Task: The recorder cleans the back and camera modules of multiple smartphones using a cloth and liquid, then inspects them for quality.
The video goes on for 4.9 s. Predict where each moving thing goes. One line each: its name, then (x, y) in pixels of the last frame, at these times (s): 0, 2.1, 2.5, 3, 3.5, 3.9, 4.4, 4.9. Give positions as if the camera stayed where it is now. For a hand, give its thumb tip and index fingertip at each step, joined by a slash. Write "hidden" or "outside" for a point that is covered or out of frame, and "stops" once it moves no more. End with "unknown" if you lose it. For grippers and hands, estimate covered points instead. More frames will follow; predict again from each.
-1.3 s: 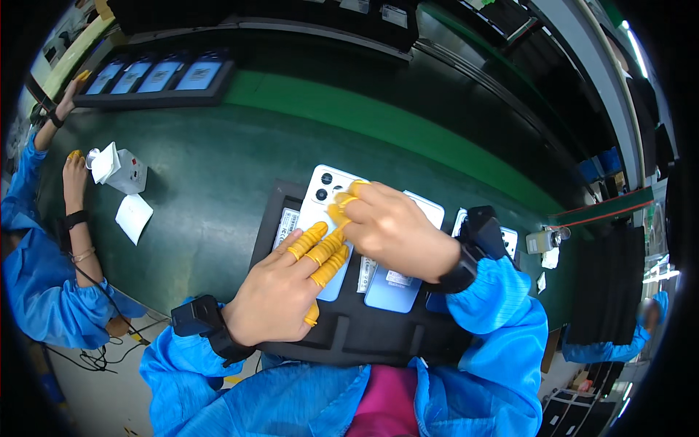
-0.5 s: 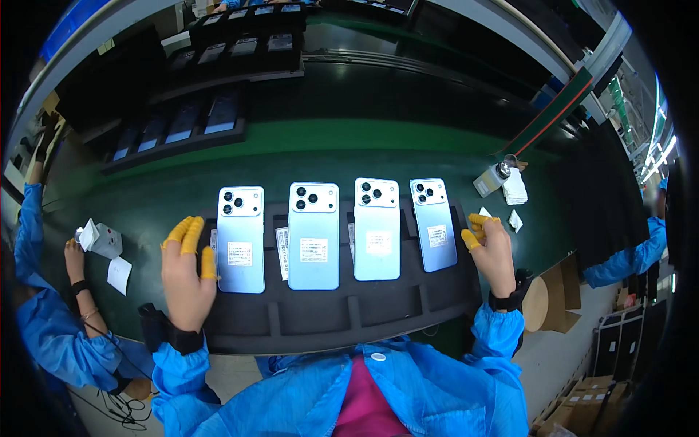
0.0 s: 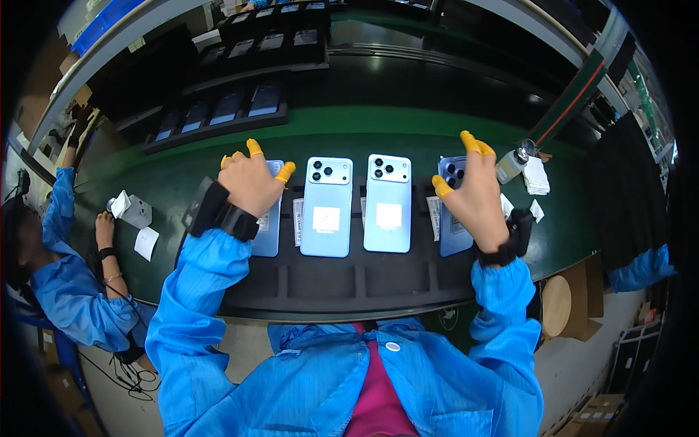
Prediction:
light blue smartphone: (264, 211) (242, 213) hidden hidden hidden hidden hidden hidden
light blue smartphone: (327, 208) (327, 208) (327, 208) (327, 208) (307, 212) (306, 209) (303, 210) (289, 209)
light blue smartphone: (388, 203) (388, 203) (388, 203) (376, 206) (374, 202) (383, 208) (377, 213) (355, 214)
light blue smartphone: (455, 208) (374, 260) stops
left hand: (277, 169)/(249, 156) (235, 186)/(217, 165) (301, 170)/(272, 153) (311, 158)/(289, 151) (306, 170)/(288, 152) (305, 171)/(289, 154) (296, 172)/(282, 154) (283, 170)/(269, 155)
right hand: (440, 181)/(465, 139) (411, 185)/(432, 144) (386, 157)/(400, 134) (355, 195)/(379, 150) (367, 197)/(388, 140) (366, 195)/(396, 150) (358, 200)/(389, 155) (342, 202)/(371, 155)

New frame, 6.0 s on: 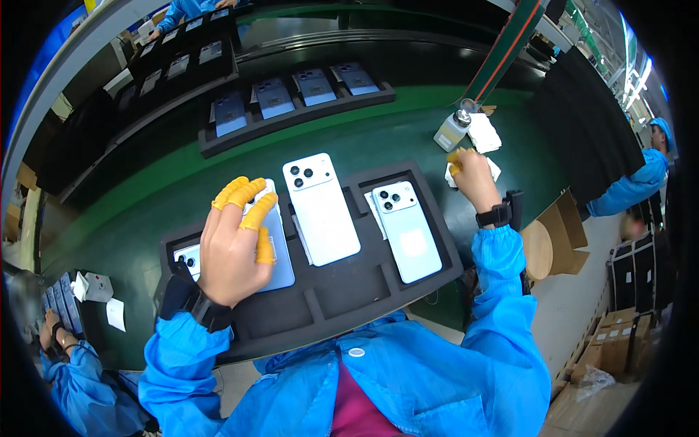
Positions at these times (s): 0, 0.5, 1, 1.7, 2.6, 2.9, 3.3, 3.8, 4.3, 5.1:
light blue smartphone: (265, 235) (235, 251) stops
light blue smartphone: (322, 210) (314, 219) (307, 234) (305, 238) (311, 237) (312, 238) (313, 239) (313, 240) (313, 240) (303, 225)
small white cleaning cloth: (457, 174) (424, 159) (298, 214) (279, 198) (306, 221) (313, 237) (299, 216) (296, 216) (297, 225) (406, 199)
left hand: (258, 230)/(268, 197) (319, 293)/(324, 259) (307, 311)/(307, 283) (296, 306)/(301, 281) (298, 307)/(303, 284) unknown
right hand: (451, 167)/(449, 160) (431, 170)/(424, 158) (314, 232)/(284, 214) (299, 213)/(266, 198) (319, 230)/(300, 217) (329, 240)/(311, 231) (316, 227)/(286, 216) (315, 229)/(285, 217) (317, 233)/(300, 223) (270, 210)/(279, 168)

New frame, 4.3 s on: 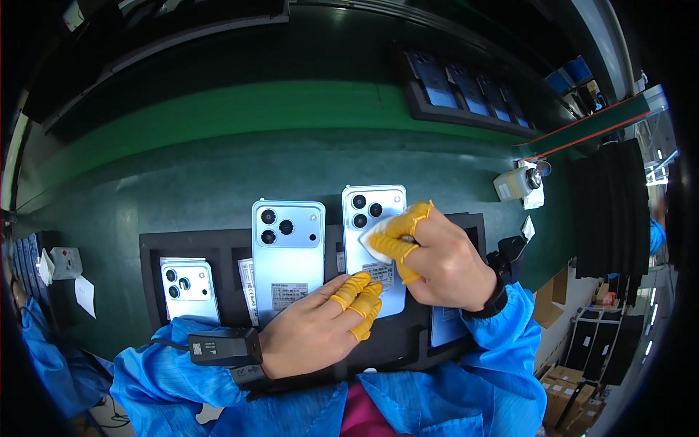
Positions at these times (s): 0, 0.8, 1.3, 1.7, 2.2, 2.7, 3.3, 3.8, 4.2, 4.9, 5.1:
light blue smartphone: (289, 262) (289, 262) (294, 241) (327, 353) (209, 229) (295, 257) (302, 307) (292, 321) stops
light blue smartphone: (375, 250) (377, 250) (425, 312) (430, 348) (478, 255) (469, 256) (392, 299) (383, 308) stops
small white cleaning cloth: (378, 239) (488, 243) stops
left hand: (354, 333)/(367, 312) (327, 289)/(325, 260) (331, 203)/(279, 168) (348, 379)/(380, 350) (116, 222)/(177, 189) (191, 221)/(277, 224) (332, 266)/(265, 210) (277, 187)/(271, 170) (273, 194)/(264, 192) (258, 200)/(256, 189) (238, 202)/(242, 191)
right hand: (412, 265)/(398, 250) (353, 215)/(381, 162) (395, 298)/(460, 218) (404, 347)/(452, 312) (522, 197)/(480, 191) (510, 192)/(468, 190) (365, 262)/(400, 197) (389, 178)/(390, 172) (382, 189)/(384, 184) (368, 206)/(381, 200) (350, 218)/(365, 208)

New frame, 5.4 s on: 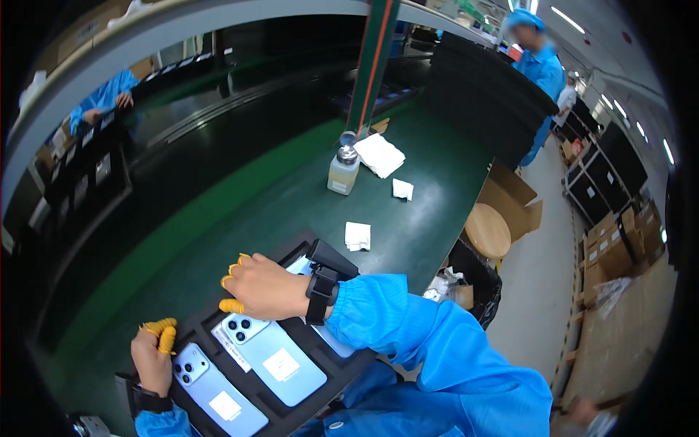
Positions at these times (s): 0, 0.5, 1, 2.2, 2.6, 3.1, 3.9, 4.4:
left hand: (169, 329)/(167, 324) (177, 316)/(173, 311) stops
right hand: (226, 305)/(236, 287) (231, 288)/(234, 265) (233, 288)/(237, 266) (237, 292)/(240, 268) stops

